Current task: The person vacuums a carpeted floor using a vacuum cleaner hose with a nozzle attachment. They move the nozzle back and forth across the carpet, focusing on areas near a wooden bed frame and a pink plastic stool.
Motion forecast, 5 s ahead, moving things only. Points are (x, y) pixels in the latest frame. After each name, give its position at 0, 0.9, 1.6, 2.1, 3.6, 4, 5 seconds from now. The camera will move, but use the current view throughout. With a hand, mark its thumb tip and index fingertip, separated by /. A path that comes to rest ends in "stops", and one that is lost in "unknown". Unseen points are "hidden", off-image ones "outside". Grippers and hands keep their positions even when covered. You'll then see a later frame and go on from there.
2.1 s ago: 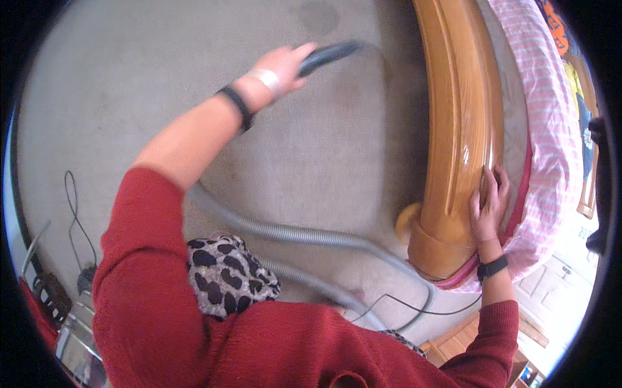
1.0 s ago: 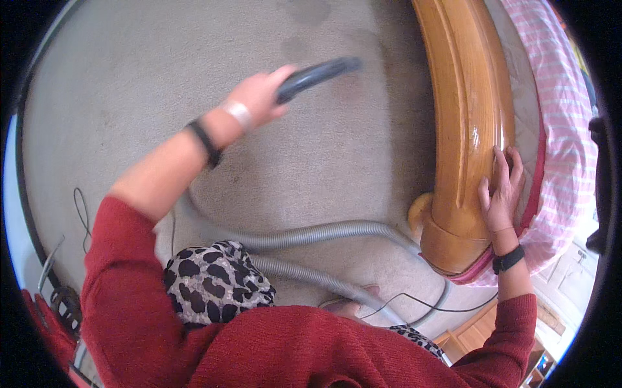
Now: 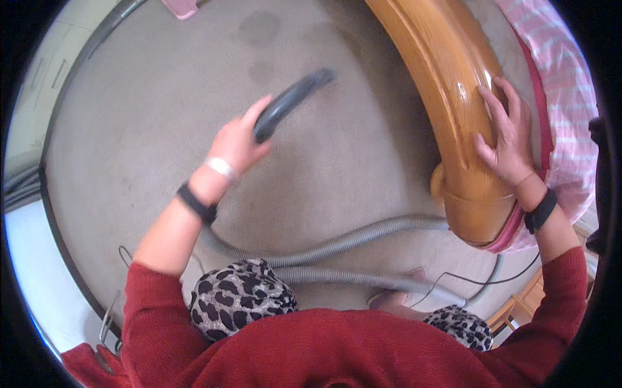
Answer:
gray vacuum hose with dark nozzle: (285, 104) (290, 119) (315, 39) (311, 31) (252, 32) (234, 101) (303, 30)
left hand: (269, 138)/(274, 94) (272, 153)/(280, 110) (305, 70)/(298, 38) (306, 63)/(296, 33) (257, 62)/(238, 40) (237, 137)/(219, 107) (171, 86)/(153, 82)
right hand: (485, 133)/(486, 89) (483, 132)/(483, 89) (483, 134)/(485, 90) (482, 134)/(484, 90) (486, 135)/(487, 90) (488, 131)/(487, 90) (298, 69)/(325, 37)

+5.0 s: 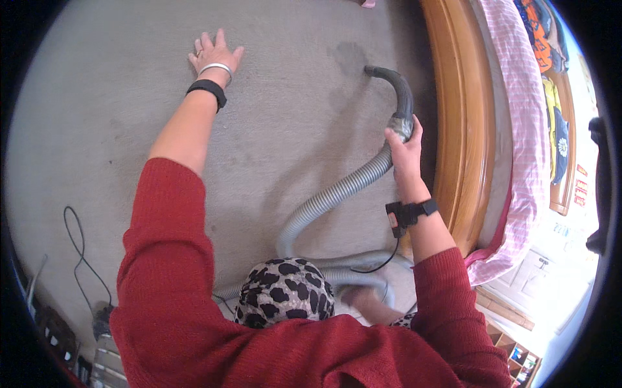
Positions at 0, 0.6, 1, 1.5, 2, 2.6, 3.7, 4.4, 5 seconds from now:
gray vacuum hose with dark nozzle: (403, 105) (414, 125) (389, 83) (389, 107) (394, 126) (387, 76) (420, 74) (415, 83) (417, 66)
left hand: (237, 49)/(219, 30) (232, 67)/(214, 49) (228, 67)/(212, 49) (226, 69)/(209, 52) (225, 70)/(209, 52) (227, 66)/(214, 48) (222, 72)/(211, 51) (222, 86)/(210, 63) (200, 38)/(177, 29)
right hand: (387, 131)/(409, 117) (400, 160)/(424, 133) (377, 121)/(395, 89) (381, 156)/(398, 112) (386, 179)/(401, 132) (367, 97)/(378, 96) (407, 69)/(408, 74) (399, 77)/(408, 87) (403, 60)/(414, 68)

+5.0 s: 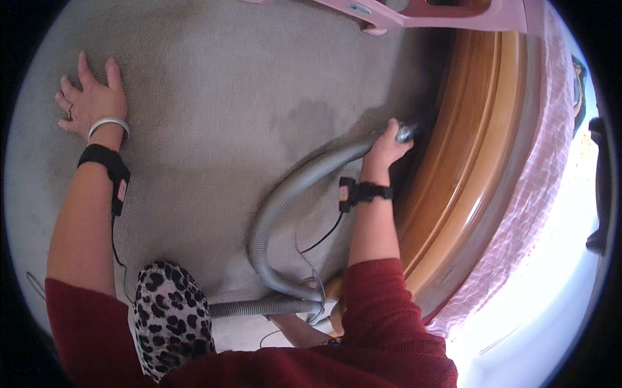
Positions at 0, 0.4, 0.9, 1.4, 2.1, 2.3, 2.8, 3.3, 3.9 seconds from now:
gray vacuum hose with dark nozzle: (407, 131) (430, 95) (432, 81) (407, 148) (417, 124) (409, 141) (403, 137) (399, 136) (410, 140)
right hand: (392, 120)/(403, 128) (414, 87)/(428, 94) (418, 70)/(421, 83) (399, 139)/(403, 139) (408, 118)/(398, 124) (389, 139)/(381, 144) (380, 134)/(375, 139) (377, 137)/(375, 145) (392, 135)/(387, 142)

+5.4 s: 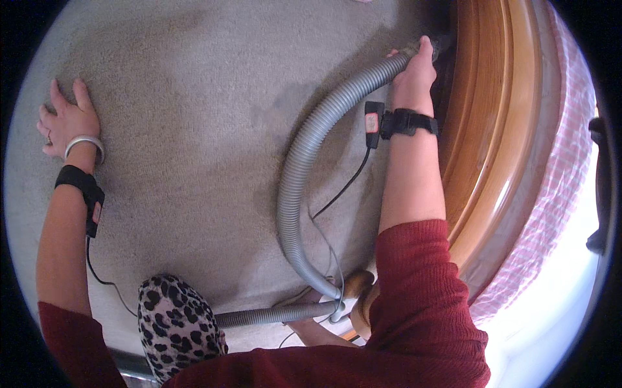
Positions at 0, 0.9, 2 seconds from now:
gray vacuum hose with dark nozzle: (436, 48) (421, 82) (415, 98)
right hand: (427, 39)/(412, 44) (429, 81)/(412, 82) (404, 107)/(382, 107)

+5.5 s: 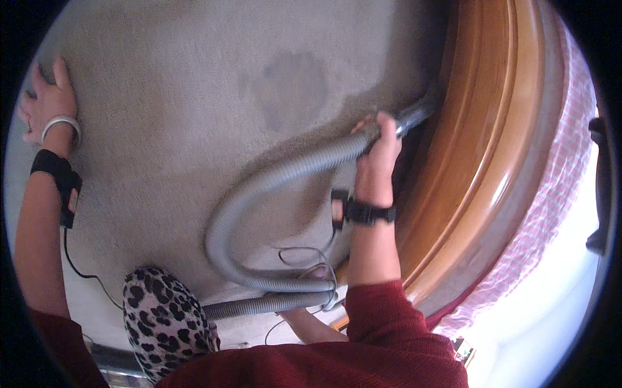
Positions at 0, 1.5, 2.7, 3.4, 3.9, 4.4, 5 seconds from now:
gray vacuum hose with dark nozzle: (411, 116) (420, 61) (431, 41) (393, 75) (366, 152) (373, 41) (370, 202)
right hand: (381, 113)/(379, 115) (396, 53)/(391, 58) (402, 44)/(447, 46) (350, 113)/(403, 89) (326, 191)/(383, 151) (339, 73)/(396, 42) (337, 220)/(387, 204)

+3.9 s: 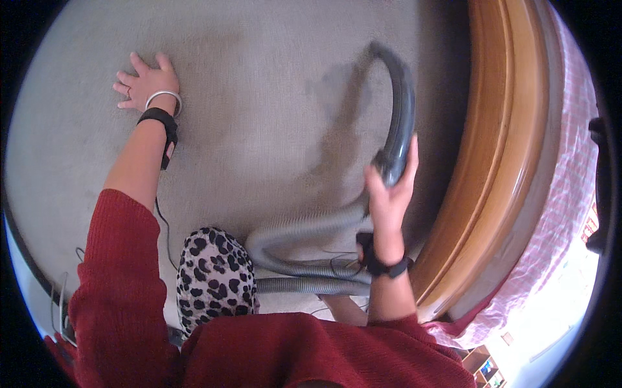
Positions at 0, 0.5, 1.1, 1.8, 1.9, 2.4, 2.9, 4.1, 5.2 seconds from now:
gray vacuum hose with dark nozzle: (399, 136) (396, 51) (410, 185) (434, 116) (437, 121) (442, 116) (447, 77) (423, 143) (272, 218)
right hand: (369, 167)/(413, 136) (375, 78)/(414, 49) (383, 202)/(425, 187) (412, 136)/(451, 115) (415, 141)/(455, 119) (415, 135)/(453, 117) (424, 89)/(464, 74) (393, 161)/(439, 147) (288, 248)/(280, 208)

